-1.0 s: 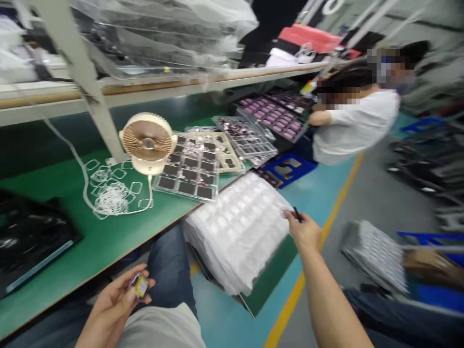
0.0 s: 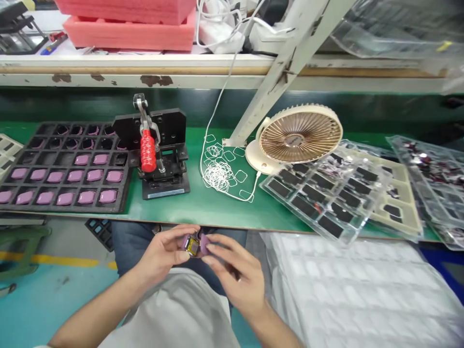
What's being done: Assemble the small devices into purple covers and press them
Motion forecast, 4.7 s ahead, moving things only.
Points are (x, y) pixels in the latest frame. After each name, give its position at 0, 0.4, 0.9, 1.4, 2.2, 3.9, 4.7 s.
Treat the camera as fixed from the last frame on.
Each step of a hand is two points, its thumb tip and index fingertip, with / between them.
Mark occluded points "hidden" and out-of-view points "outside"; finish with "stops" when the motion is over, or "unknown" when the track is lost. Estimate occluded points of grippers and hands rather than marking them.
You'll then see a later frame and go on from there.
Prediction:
black tweezers: (328, 321) (218, 283) (198, 287) (198, 263) (201, 230) hidden hidden
small device with yellow battery: (192, 246) (185, 249) (182, 247) (181, 243) (178, 240) (150, 190) hidden
purple cover: (204, 244) (189, 247) (184, 245) (181, 241) (179, 239) (150, 190) hidden
assembled purple device: hidden hidden hidden hidden hidden (169, 181) (87, 184)
left hand: (190, 257)/(193, 232) (189, 263)/(190, 234) (185, 261)/(185, 231) (174, 241)/(179, 232) (168, 234)/(179, 232) (145, 198)/(151, 188) (175, 190)/(169, 175)
right hand: (207, 256)/(206, 247) (196, 259)/(192, 251) (195, 258)/(184, 247) (183, 251)/(184, 250) (181, 228)/(187, 242) (169, 186)/(166, 176) (81, 192)/(82, 182)

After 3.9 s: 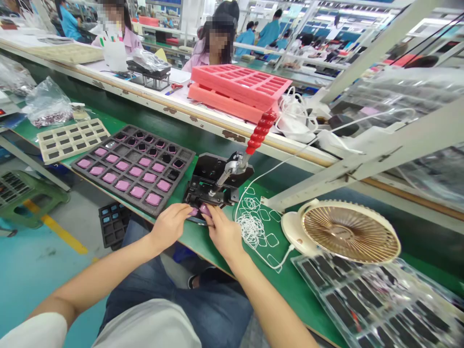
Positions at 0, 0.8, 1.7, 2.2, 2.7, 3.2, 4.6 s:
black tweezers: hidden hidden (279, 100) (227, 219) (240, 250) (250, 273) (232, 304)
assembled purple device: (205, 210) (146, 180) (134, 155) stops
red toggle press handle: (261, 132) (261, 132) (262, 138) (247, 164) (232, 189) stops
small device with yellow battery: hidden hidden hidden hidden (113, 142) (134, 178) (194, 257)
left hand: (186, 215)/(195, 210) (207, 221)/(209, 205) (205, 219)/(206, 204) (119, 166)/(128, 166) (119, 138)/(116, 137) (140, 173)/(140, 175) (201, 259)/(201, 248)
right hand: (207, 215)/(206, 205) (144, 185)/(146, 178) (251, 97)/(253, 112) (220, 195)/(216, 180) unknown

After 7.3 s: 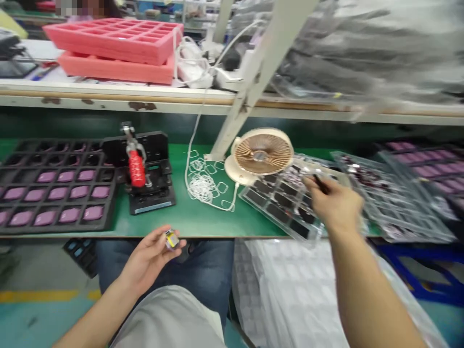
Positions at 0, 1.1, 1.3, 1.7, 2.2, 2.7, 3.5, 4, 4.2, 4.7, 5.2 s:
black tweezers: (320, 185) (170, 241) (177, 248) (370, 300) (434, 318) outside (312, 311) (185, 272) (182, 276) (178, 280) (175, 274)
small device with yellow battery: (171, 239) (150, 236) (160, 244) (188, 264) (204, 269) (220, 274) (162, 260) (154, 255) (154, 255) (154, 252) (151, 246)
purple cover: hidden hidden hidden hidden hidden outside (178, 246) (157, 252) (156, 252) (155, 250) (151, 244)
left hand: (164, 236)/(168, 227) (149, 241)/(147, 228) (156, 249)/(156, 234) (184, 255)/(187, 250) unknown
right hand: (294, 176)/(296, 182) (158, 244)/(160, 229) (160, 256)/(164, 235) (357, 277)/(342, 282) (420, 305)/(435, 313) (454, 322)/(458, 336) (179, 256)/(180, 250) (163, 263)/(159, 256) (163, 263)/(158, 257) (163, 261)/(155, 253) (162, 253)/(160, 244)

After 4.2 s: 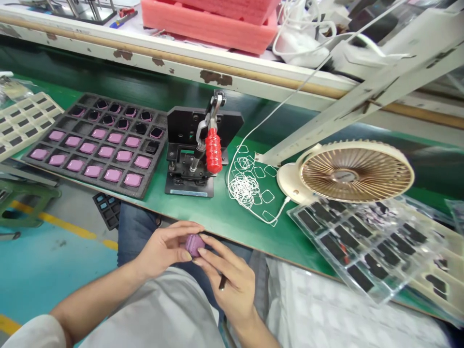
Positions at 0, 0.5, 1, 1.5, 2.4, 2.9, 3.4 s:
black tweezers: (222, 282) (216, 284) (214, 276) (208, 255) (215, 231) hidden hidden
red toggle press handle: (213, 152) (213, 152) (213, 152) (213, 152) (213, 152) (209, 139) outside
small device with yellow battery: (193, 246) (192, 243) (191, 237) (186, 239) (192, 236) (192, 203) (183, 205)
purple cover: (195, 245) (194, 242) (192, 235) (187, 237) (193, 235) (192, 203) (183, 205)
left hand: (191, 258)/(199, 230) (191, 252)/(197, 228) (187, 231)/(193, 223) (183, 240)/(187, 229) (182, 234)/(195, 233) (188, 201)/(196, 200) (178, 205)/(186, 202)
right hand: (198, 257)/(197, 251) (198, 255)/(196, 247) (199, 246)/(202, 239) (189, 245)/(189, 243) (197, 225)/(200, 243) (205, 176)/(200, 158) (253, 119)/(234, 116)

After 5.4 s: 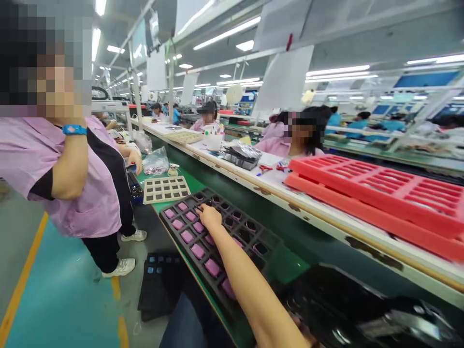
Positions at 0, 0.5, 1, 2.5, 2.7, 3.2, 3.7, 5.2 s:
small device with yellow battery: hidden hidden hidden (260, 249) (268, 279) outside outside outside

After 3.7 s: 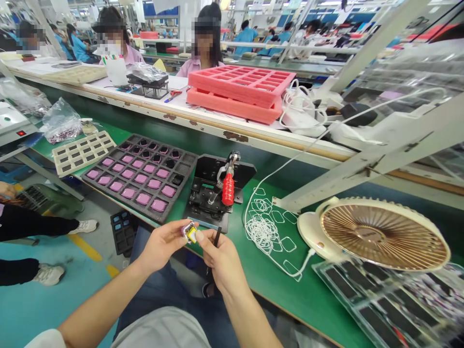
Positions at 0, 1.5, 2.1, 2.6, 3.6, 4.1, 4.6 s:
black tweezers: (217, 239) (201, 244) (210, 250) (260, 261) (239, 292) (233, 301) (245, 285)
small device with yellow battery: (191, 232) (184, 230) (191, 234) (191, 234) (202, 253) (203, 255) (202, 246)
left hand: (188, 239)/(190, 223) (183, 231)/(183, 219) (193, 237)/(197, 231) (193, 233)/(198, 232) (211, 252)/(211, 244) (210, 253)/(212, 243) (204, 241)/(206, 236)
right hand: (197, 232)/(199, 240) (187, 235)/(190, 233) (193, 239)/(189, 243) (267, 252)/(249, 251) (216, 268)/(212, 261) (214, 274)/(211, 267) (229, 271)/(232, 269)

